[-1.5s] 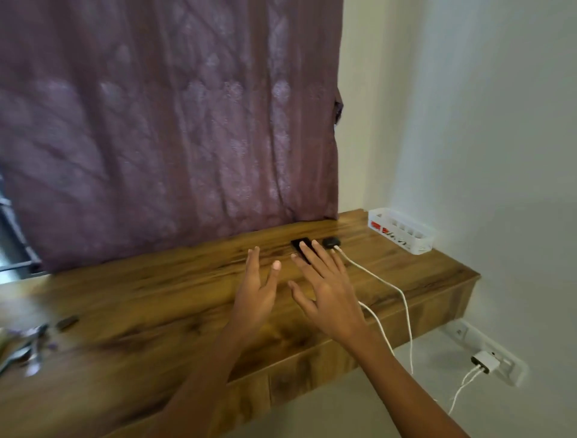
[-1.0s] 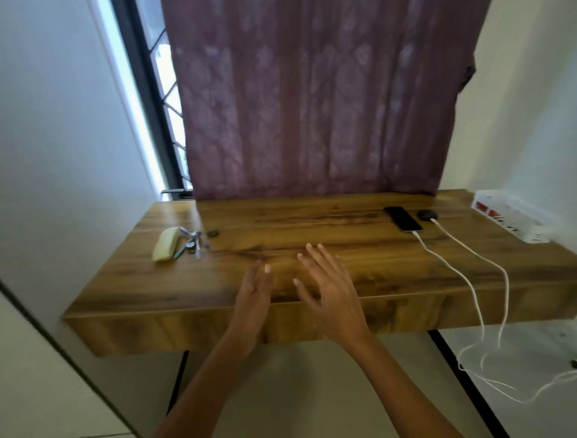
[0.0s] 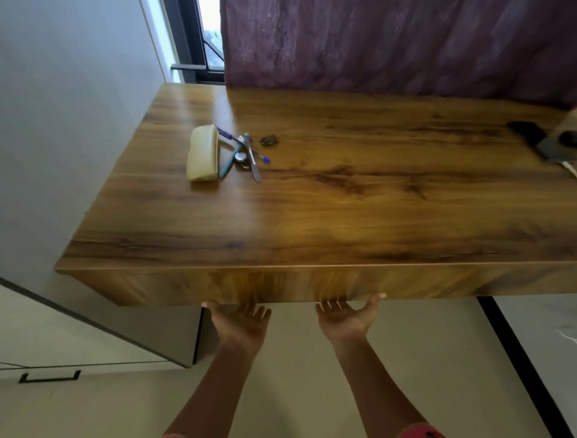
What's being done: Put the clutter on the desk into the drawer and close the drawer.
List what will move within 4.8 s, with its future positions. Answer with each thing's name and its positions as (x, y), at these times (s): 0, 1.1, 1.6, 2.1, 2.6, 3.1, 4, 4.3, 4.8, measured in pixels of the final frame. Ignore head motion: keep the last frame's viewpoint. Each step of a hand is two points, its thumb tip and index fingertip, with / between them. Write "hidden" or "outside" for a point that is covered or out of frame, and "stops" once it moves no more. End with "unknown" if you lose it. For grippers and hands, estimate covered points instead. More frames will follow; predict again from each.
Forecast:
wooden desk drawer: (293, 284) (318, 323) (333, 403) (341, 428) stops
pale yellow case: (203, 153) (203, 153) (203, 153) (203, 153) (203, 153) (203, 153) (197, 148) (198, 179) (356, 315)
metal spoon: (251, 157) (251, 157) (251, 157) (251, 157) (251, 157) (251, 157) (251, 149) (290, 173) (425, 308)
left hand: (207, 295)/(244, 294) (185, 428)/(236, 401) outside outside outside (224, 187)/(205, 171) (210, 160)/(175, 149) (212, 191)/(180, 184) (394, 363)/(332, 332)
right hand: (379, 285)/(334, 288) (412, 414)/(353, 394) outside outside outside (282, 165)/(286, 181) (258, 161)/(258, 169) (290, 192)/(289, 196) (460, 362)/(455, 353)

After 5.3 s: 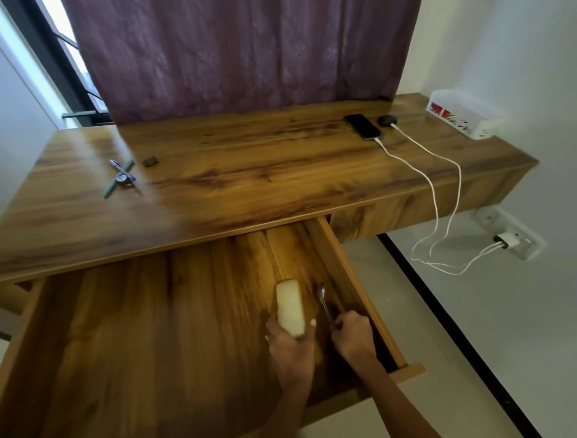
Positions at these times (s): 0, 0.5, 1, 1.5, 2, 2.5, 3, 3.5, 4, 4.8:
pale yellow case: (290, 308) (307, 315) (307, 317) (313, 319) stops
metal spoon: (325, 305) (327, 311) (331, 307) hidden hidden hidden hidden (338, 313) stops
teal pen: (118, 179) (118, 179) (118, 179) (118, 179) (118, 179) (118, 179) (106, 180) (114, 220) (175, 331) (173, 345)
purple-capped pen: (123, 171) (123, 171) (123, 171) (123, 171) (123, 171) (123, 171) (131, 174) (162, 216) (246, 308) (209, 323)
round silver keychain: (123, 180) (123, 180) (123, 180) (123, 180) (123, 180) (123, 180) (130, 185) (161, 229) (244, 321) hidden
left hand: (315, 319)/(270, 312) (328, 341)/(283, 315) (316, 340)/(292, 302) (290, 303)/(262, 272) (133, 193)/(125, 190) (111, 182)/(107, 179) (95, 192)/(95, 187) (114, 252)/(108, 243) (184, 357)/(182, 355) (188, 368)/(175, 355)
right hand: (335, 325)/(331, 327) (340, 327)/(335, 327) (342, 323)/(340, 321) (303, 285)/(304, 279) (160, 181)/(166, 180) (120, 182)/(119, 165) (132, 186)/(133, 178) (164, 240)/(167, 227) (242, 329)/(247, 317) (220, 338)/(221, 329)

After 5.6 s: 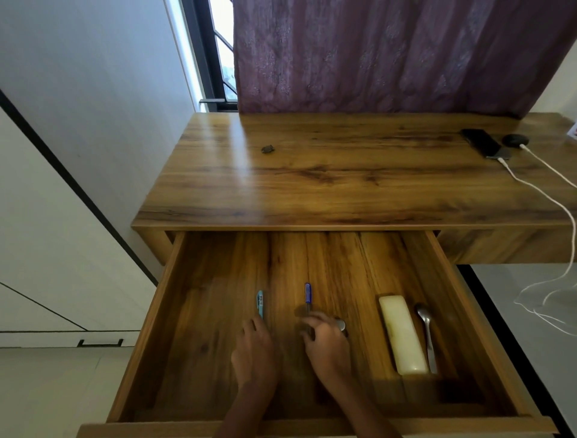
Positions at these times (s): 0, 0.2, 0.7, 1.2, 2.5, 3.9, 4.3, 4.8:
wooden desk drawer: (308, 334) (308, 334) (308, 334) (308, 334) (308, 334) (308, 334) (303, 312) (302, 292)
teal pen: (261, 305) (254, 340) stops
purple-capped pen: (308, 301) (305, 329) stops
small dark clip: (268, 149) (268, 149) (268, 149) (266, 146) (215, 328) (212, 356) stops
left hand: (274, 331)/(257, 313) (264, 289)/(252, 270) (248, 158)/(237, 140) (256, 156)/(247, 147) (180, 340)/(166, 317) (280, 437)/(269, 387) outside/(263, 403) (276, 414)/(266, 344)
right hand: (303, 326)/(301, 309) (296, 281)/(292, 268) (268, 151)/(269, 136) (271, 151)/(263, 141) (213, 328)/(213, 316) outside/(350, 394) outside/(356, 405) (308, 405)/(346, 347)

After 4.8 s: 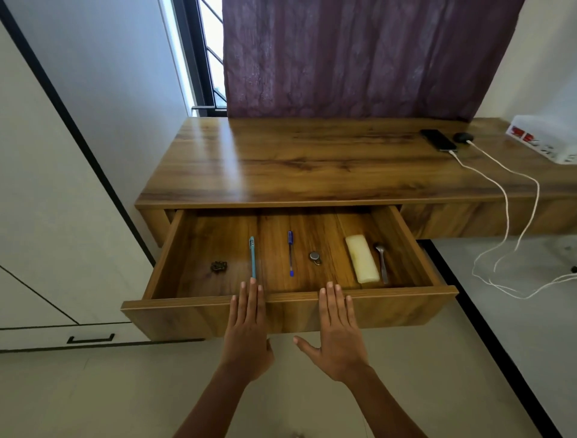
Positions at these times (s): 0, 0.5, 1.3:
wooden desk drawer: (288, 273) (287, 251) (284, 237)
left hand: (267, 351)/(258, 292) (275, 283)/(260, 235) (277, 239)/(259, 203)
right hand: (293, 334)/(324, 290) (288, 266)/(313, 234) (282, 232)/(305, 201)

